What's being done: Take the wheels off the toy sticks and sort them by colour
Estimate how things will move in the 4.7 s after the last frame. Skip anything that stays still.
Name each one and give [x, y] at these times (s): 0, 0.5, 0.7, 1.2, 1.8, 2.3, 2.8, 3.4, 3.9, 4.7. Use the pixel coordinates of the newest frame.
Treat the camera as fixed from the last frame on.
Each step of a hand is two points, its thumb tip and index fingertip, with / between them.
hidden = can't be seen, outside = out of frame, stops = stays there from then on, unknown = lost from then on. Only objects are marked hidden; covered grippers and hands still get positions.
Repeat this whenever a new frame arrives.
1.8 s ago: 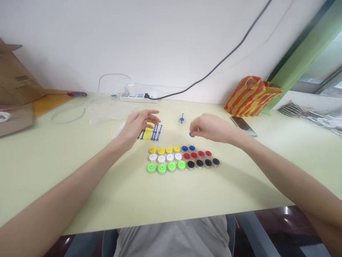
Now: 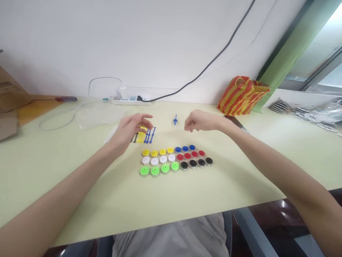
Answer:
blue toy wheel: [175, 121] [170, 119] [153, 120] [148, 121] [135, 115] [137, 116] stops
blue toy stick: [176, 119] [166, 118] [153, 121] [150, 122] [169, 129] [166, 129] [163, 133] [162, 137] [160, 131] [164, 131]
left hand: [144, 114]/[152, 119] [150, 120]/[154, 121] [154, 124]/[153, 120] [154, 125]/[150, 123] [142, 116]/[138, 117] [144, 118]/[140, 119] stops
right hand: [189, 130]/[187, 133] [170, 120]/[170, 120] [149, 121]/[156, 120] [145, 125]/[151, 120] [169, 129]/[167, 127] [173, 130]/[171, 130] [171, 131]/[167, 135] [171, 134]/[168, 138] [170, 132]/[167, 136] [167, 129]/[164, 133]

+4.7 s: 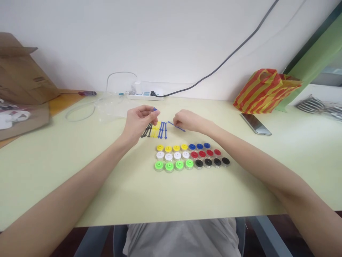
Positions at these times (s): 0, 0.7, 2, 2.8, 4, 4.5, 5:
blue toy wheel: [154, 109] [155, 109] [158, 111] [158, 113] [159, 112] [207, 130] [212, 141]
blue toy stick: [177, 126] [171, 132] [169, 131] stops
left hand: [161, 112]/[157, 113] [161, 113]/[158, 113] [164, 116]/[160, 113] [166, 117]/[161, 114] [166, 118]/[165, 115] [167, 115]/[167, 114] [165, 126]/[171, 126]
right hand: [180, 124]/[176, 128] [174, 128]/[170, 132] [171, 122]/[168, 125] [171, 129]/[169, 132] [163, 112]/[160, 113] [209, 128]/[207, 133] [215, 140]/[214, 143]

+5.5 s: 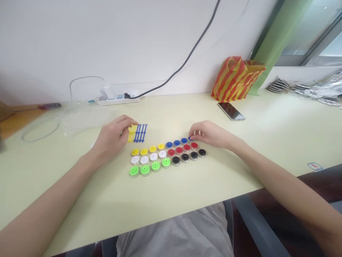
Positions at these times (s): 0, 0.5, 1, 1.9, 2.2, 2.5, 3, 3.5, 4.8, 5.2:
left hand: [127, 129]/[137, 128] [127, 131]/[134, 136] [129, 125]/[140, 119] [142, 131]/[147, 111] [138, 129]/[144, 106] [133, 124]/[142, 103] [136, 134]/[144, 136] [136, 135]/[147, 137] [124, 133]/[137, 132] [125, 134]/[139, 131]
right hand: [192, 138]/[191, 141] [189, 140]/[195, 142] [194, 125]/[192, 106] [191, 126]/[189, 108] [190, 126]/[187, 108] [182, 117]/[175, 103] [176, 132]/[169, 139] [169, 145]/[160, 145] [171, 134]/[167, 132] [147, 126]/[145, 129]

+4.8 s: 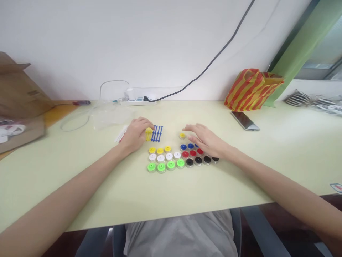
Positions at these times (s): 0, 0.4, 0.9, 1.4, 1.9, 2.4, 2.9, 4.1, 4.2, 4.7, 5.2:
blue toy stick: [160, 133] [160, 133] [160, 133] [160, 133] [160, 133] [160, 133] [160, 133] [176, 129] [178, 128] [180, 121] [173, 124]
yellow toy wheel: [183, 136] [183, 136] [182, 136] [175, 142] [175, 147] stops
blue toy wheel: [183, 147] [183, 147] [183, 147] [183, 147] [183, 147] [183, 141] [174, 137] stops
left hand: [143, 131]/[154, 132] [144, 132]/[156, 131] [141, 130]/[150, 128] [141, 131]/[151, 127] [141, 132]/[152, 127] [142, 131]/[153, 127] [143, 131]/[154, 128] [144, 131]/[155, 128] [144, 131]/[155, 128] [150, 130]/[161, 128] [170, 125]/[170, 131]
right hand: [188, 136]/[182, 134] [164, 127]/[162, 129] [179, 133]/[177, 134] [177, 140]/[175, 143] [176, 145]/[175, 149] [186, 138]/[184, 142] [174, 133]/[173, 135] [181, 126]/[179, 129] [185, 126]/[183, 129] [186, 122]/[183, 123] [175, 125]/[175, 127]

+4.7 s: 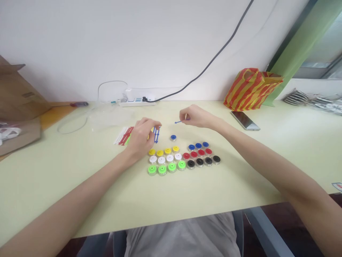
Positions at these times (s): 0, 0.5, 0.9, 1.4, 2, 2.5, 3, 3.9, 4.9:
blue toy stick: [181, 121] [173, 125] [172, 131] [173, 129] [174, 134] stops
left hand: [150, 132]/[161, 129] [170, 126]/[171, 132] [171, 131]/[171, 134] [169, 130]/[169, 132] [168, 134]/[166, 138] [168, 135]/[165, 138] [169, 136]/[166, 138] [166, 130]/[165, 134] [166, 131]/[166, 134]
right hand: [186, 122]/[183, 124] [176, 126]/[175, 128] [174, 131]/[174, 134] [173, 131]/[174, 133] [177, 136]/[179, 139] [175, 138]/[179, 138] [174, 140]/[178, 136] [175, 134]/[174, 135] [194, 150]/[194, 145]

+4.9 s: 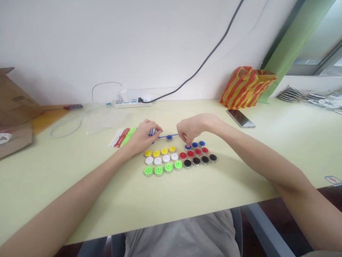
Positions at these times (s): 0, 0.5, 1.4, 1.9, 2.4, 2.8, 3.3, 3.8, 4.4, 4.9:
blue toy wheel: [188, 146] [189, 139] [185, 134] [183, 128] [169, 133] stops
blue toy stick: hidden hidden [154, 136] [154, 136] [154, 136] [153, 136] [152, 138] [155, 123] [165, 125] [168, 128]
left hand: [162, 131]/[163, 134] [168, 136]/[166, 136] [154, 123]/[154, 128] [151, 125]/[150, 130] [151, 125]/[151, 130] [147, 125]/[148, 129] [146, 124]/[147, 129] [155, 126]/[156, 127] [163, 127]/[165, 128] [165, 128]/[163, 131]
right hand: [191, 149]/[191, 144] [194, 141]/[193, 136] [186, 128]/[185, 129] [185, 131]/[184, 128] [173, 134]/[171, 131] [158, 131]/[156, 134] [157, 135]/[155, 137] [162, 122]/[161, 123] [168, 127]/[167, 126] [171, 131]/[173, 131]

